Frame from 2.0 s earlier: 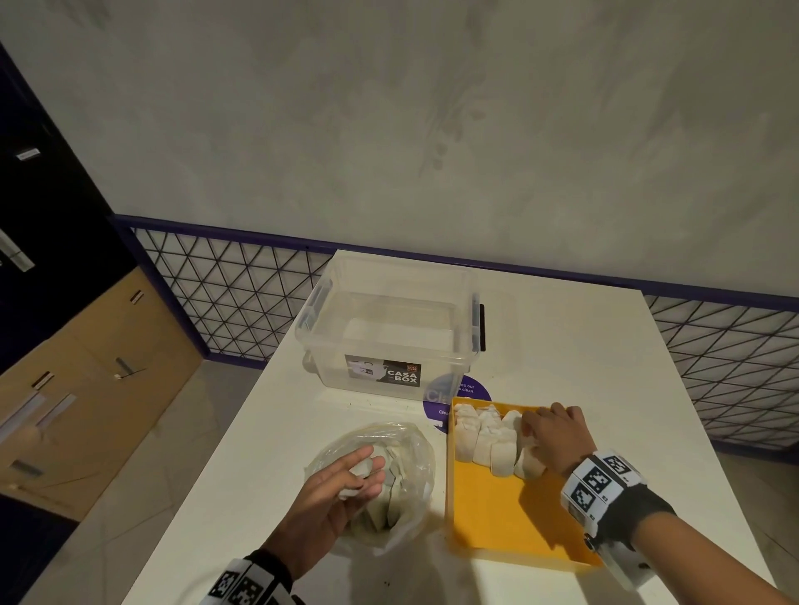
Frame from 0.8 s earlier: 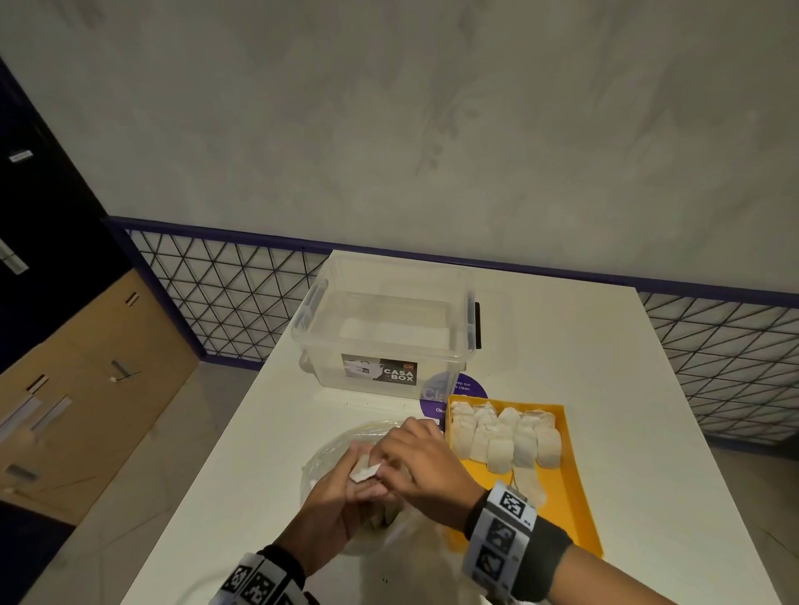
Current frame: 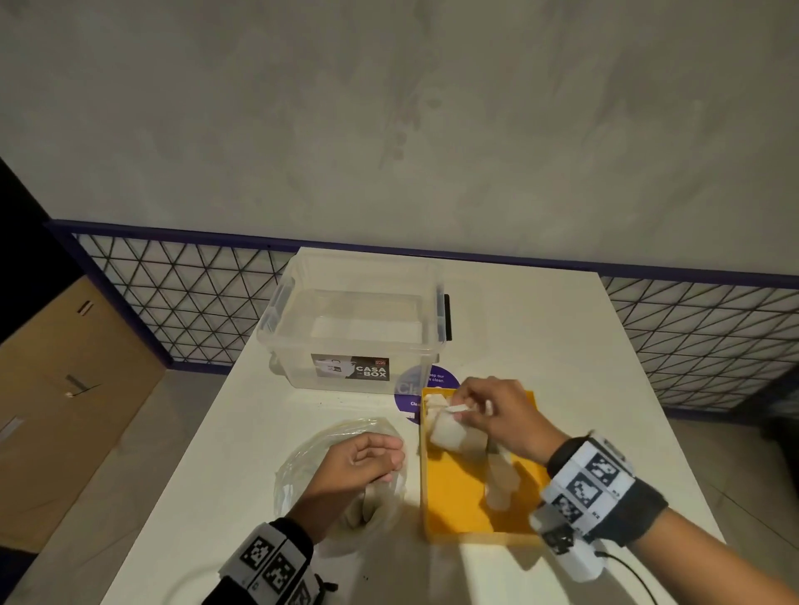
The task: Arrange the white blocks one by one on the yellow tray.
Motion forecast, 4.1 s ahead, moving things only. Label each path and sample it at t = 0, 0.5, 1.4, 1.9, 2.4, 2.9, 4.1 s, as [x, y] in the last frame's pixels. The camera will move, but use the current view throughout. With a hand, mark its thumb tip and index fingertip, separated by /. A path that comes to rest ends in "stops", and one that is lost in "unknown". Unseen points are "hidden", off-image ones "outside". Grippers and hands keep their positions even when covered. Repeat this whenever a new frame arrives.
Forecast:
white block: [501, 483] [501, 483] [509, 479] [511, 462] hidden hidden hidden
white block: [451, 428] [518, 443] [527, 445] [528, 457] stops
left hand: [402, 456]/[403, 443] [443, 514]/[444, 483] [477, 472]/[501, 460] [499, 493]/[500, 479] [485, 445]/[484, 430] [495, 443]/[498, 440] [365, 481]/[346, 472]
right hand: [453, 413]/[452, 406] [523, 441]/[518, 434] [538, 450]/[521, 422] [543, 471]/[536, 451] [529, 471]/[530, 452] [530, 478]/[528, 452] [370, 465]/[368, 427]

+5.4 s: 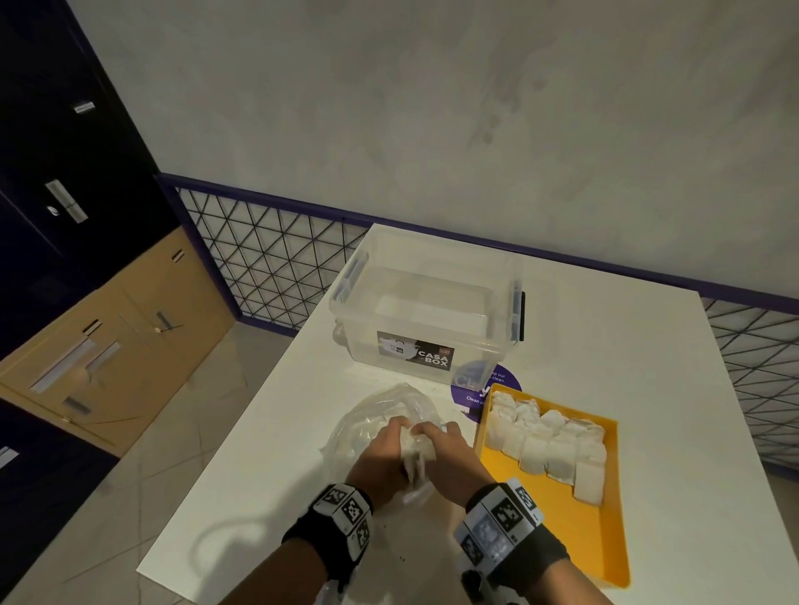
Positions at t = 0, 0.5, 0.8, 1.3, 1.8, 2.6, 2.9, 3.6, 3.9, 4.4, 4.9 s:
bunch of white blocks: [413, 454] [395, 446] [378, 444] [373, 448] [374, 454] [374, 459] [377, 464] [385, 455] stops
white block: hidden hidden hidden [399, 407] [415, 401] [518, 438] [497, 445] hidden hidden hidden hidden
white block: hidden hidden hidden hidden hidden hidden hidden hidden [406, 426] [412, 408] [417, 402]
left hand: [424, 458]/[414, 437] [390, 445]/[403, 434] [381, 429]/[399, 410] [398, 425]/[420, 418] [395, 425]/[413, 428] [394, 434]/[412, 429] [402, 437]/[416, 435] [410, 429]/[423, 431] [416, 425]/[421, 414] [406, 422]/[418, 417] [406, 424]/[417, 417]
right hand: [423, 454]/[411, 425] [450, 462]/[424, 431] [442, 457]/[422, 428] [416, 406]/[422, 406] [438, 400]/[427, 384] [526, 430]/[517, 428] [505, 431]/[492, 433] [480, 390]/[478, 382] [409, 418]/[412, 419] [415, 408]/[416, 390] [426, 394]/[427, 376]

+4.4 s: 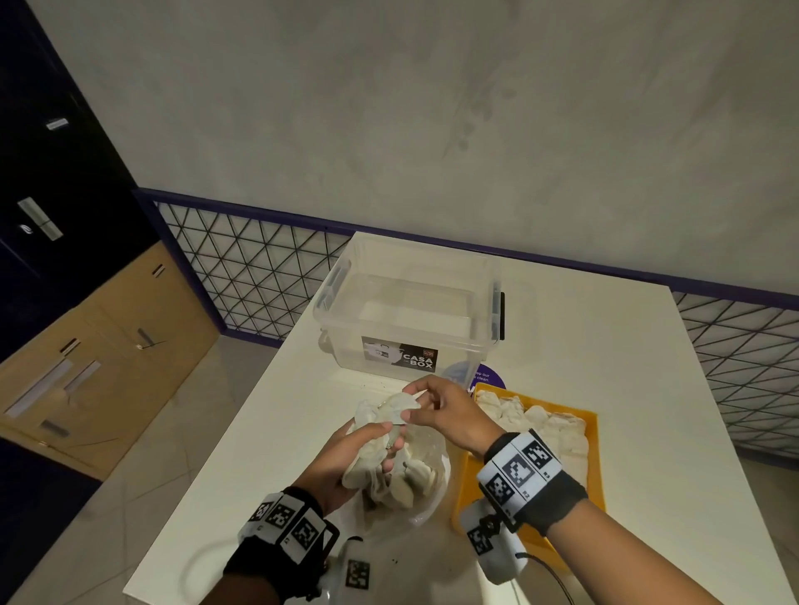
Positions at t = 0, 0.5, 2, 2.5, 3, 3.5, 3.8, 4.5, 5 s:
bunch of white blocks: [370, 459] [369, 460] [374, 461] [371, 452] [367, 450] [375, 444] [369, 448] [371, 455] [378, 456]
white block: [397, 409] [401, 403] [503, 446] stops
white block: hidden hidden hidden hidden [398, 430] [416, 421] [411, 428] [520, 450] [523, 454]
left hand: [392, 424]/[404, 419] [392, 426]/[404, 419] [400, 436]/[405, 423] [389, 421]/[394, 409] [387, 426]/[393, 411] [404, 427]/[407, 413] [399, 437]/[403, 419] [393, 455]/[398, 432] [398, 453]/[407, 441]
right hand: [401, 410]/[401, 392] [410, 395]/[411, 378] [504, 416]/[501, 396] [380, 502]/[394, 456] [409, 422]/[411, 414] [414, 407]/[413, 398] [415, 417]/[407, 408] [535, 432]/[525, 432] [531, 426]/[519, 422]

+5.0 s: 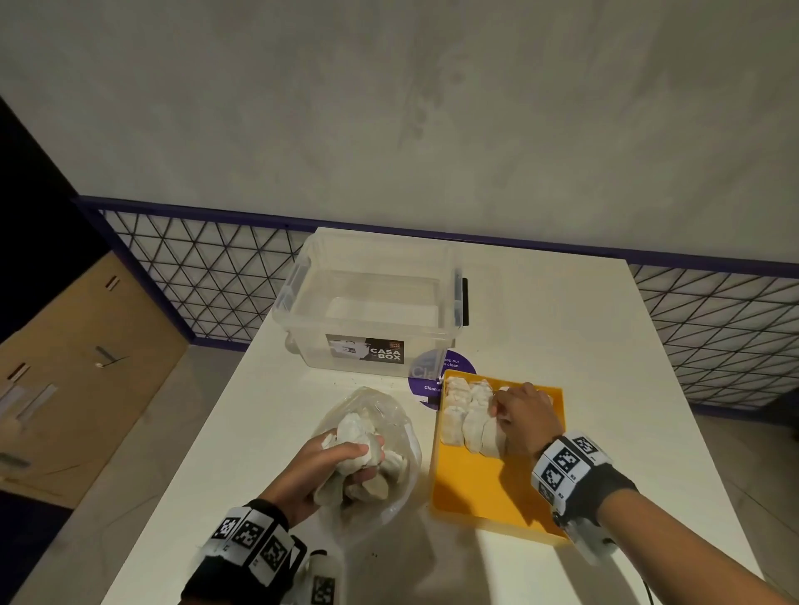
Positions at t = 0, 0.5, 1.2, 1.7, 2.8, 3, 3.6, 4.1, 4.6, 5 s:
white block: hidden [363, 425] [392, 410] [513, 437] [515, 448] stops
white block: hidden hidden hidden hidden [365, 447] [373, 429] [369, 427] [457, 413] [542, 468] [538, 457]
left hand: [367, 449]/[377, 435] [375, 445]/[382, 418] [369, 460]/[376, 437] [373, 456]/[377, 433] [365, 450]/[375, 430] [357, 443]/[364, 429] [367, 439]/[373, 437] [358, 449]/[365, 431] [365, 450]/[379, 437] [362, 448]/[376, 436]
right hand: [500, 407]/[488, 404] [369, 413]/[368, 403] [397, 391]/[393, 386] [529, 416]/[523, 413] [372, 436]/[364, 423] [381, 421]/[369, 413] [372, 415]/[370, 411] [471, 394]/[465, 390] [548, 439]/[537, 438] [566, 483]/[565, 460]

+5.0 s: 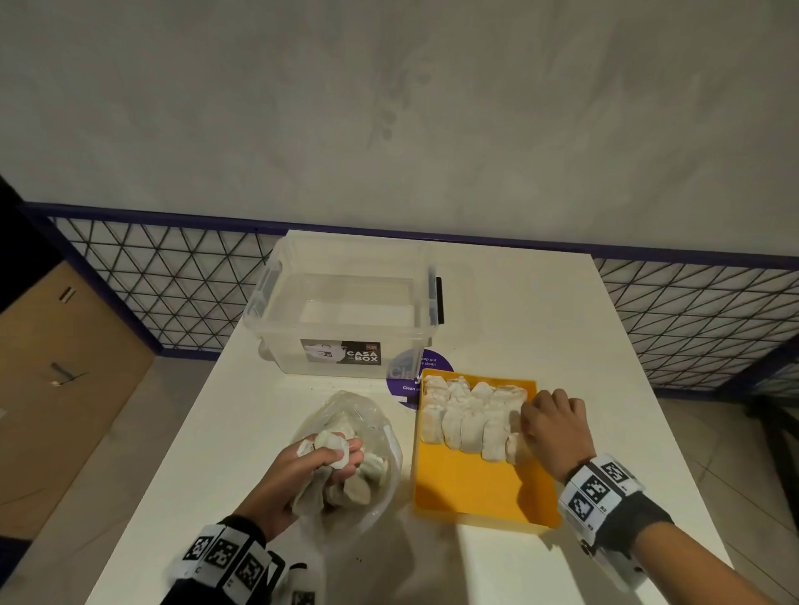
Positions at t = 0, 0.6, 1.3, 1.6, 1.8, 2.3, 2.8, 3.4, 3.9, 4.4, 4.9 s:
bunch of white blocks: [321, 462] [326, 461] [312, 470] [309, 479] [307, 479] [318, 485] [313, 482] [317, 464] [310, 453] [312, 458] [304, 461]
white block: hidden hidden [346, 433] [363, 422] [400, 409] [441, 435] [432, 436] stops
left hand: [342, 453]/[356, 439] [350, 451]/[355, 440] [338, 441]/[350, 440] [336, 446]/[344, 444] [335, 445]/[345, 445] [339, 475]/[337, 455] [324, 440]/[337, 449] [317, 416]/[346, 427] [327, 437]/[341, 419] [341, 442]/[348, 429] [326, 448]/[330, 433]
right hand: [543, 472]/[541, 450] [502, 449]/[506, 416] [355, 424]/[356, 414] [371, 403]/[364, 391] [397, 388]/[388, 376] [442, 410]/[434, 410] [433, 405]/[428, 391] [311, 466]/[321, 457] [341, 427]/[350, 423] [325, 430]/[322, 423] [339, 421]/[339, 411]

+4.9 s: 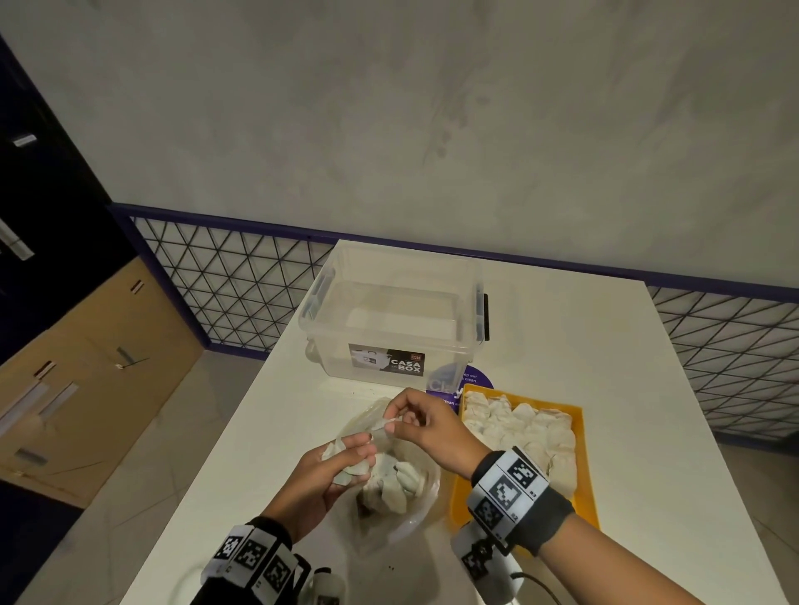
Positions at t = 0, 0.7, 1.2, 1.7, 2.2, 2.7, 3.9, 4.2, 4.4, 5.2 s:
bunch of white blocks: [347, 462] [358, 463] [358, 465] [367, 461] [353, 462] [346, 465] [358, 467] [364, 467] hidden hidden
white block: [383, 435] [494, 464] [493, 457] [494, 455] [494, 455] [494, 455] [494, 455] hidden hidden hidden
white block: hidden hidden hidden hidden [381, 433] [404, 437] [516, 462] [519, 462] [521, 462] hidden
white block: hidden hidden hidden hidden hidden hidden hidden hidden [365, 462] [438, 404]
left hand: [369, 451]/[372, 437] [368, 469]/[382, 440] [367, 476]/[380, 440] [382, 447]/[396, 436] [375, 439]/[385, 442] [368, 477]/[372, 444] [378, 484]/[386, 446] [384, 486]/[396, 457] [389, 493]/[402, 467] [408, 454]/[401, 429]
right hand: [385, 426]/[386, 416] [500, 447]/[499, 443] [500, 438]/[495, 429] [367, 468]/[373, 442] [383, 429]/[382, 415] [403, 420]/[402, 414] [508, 442]/[505, 417] [416, 424]/[397, 413] [364, 455]/[353, 443] [444, 396]/[440, 388]

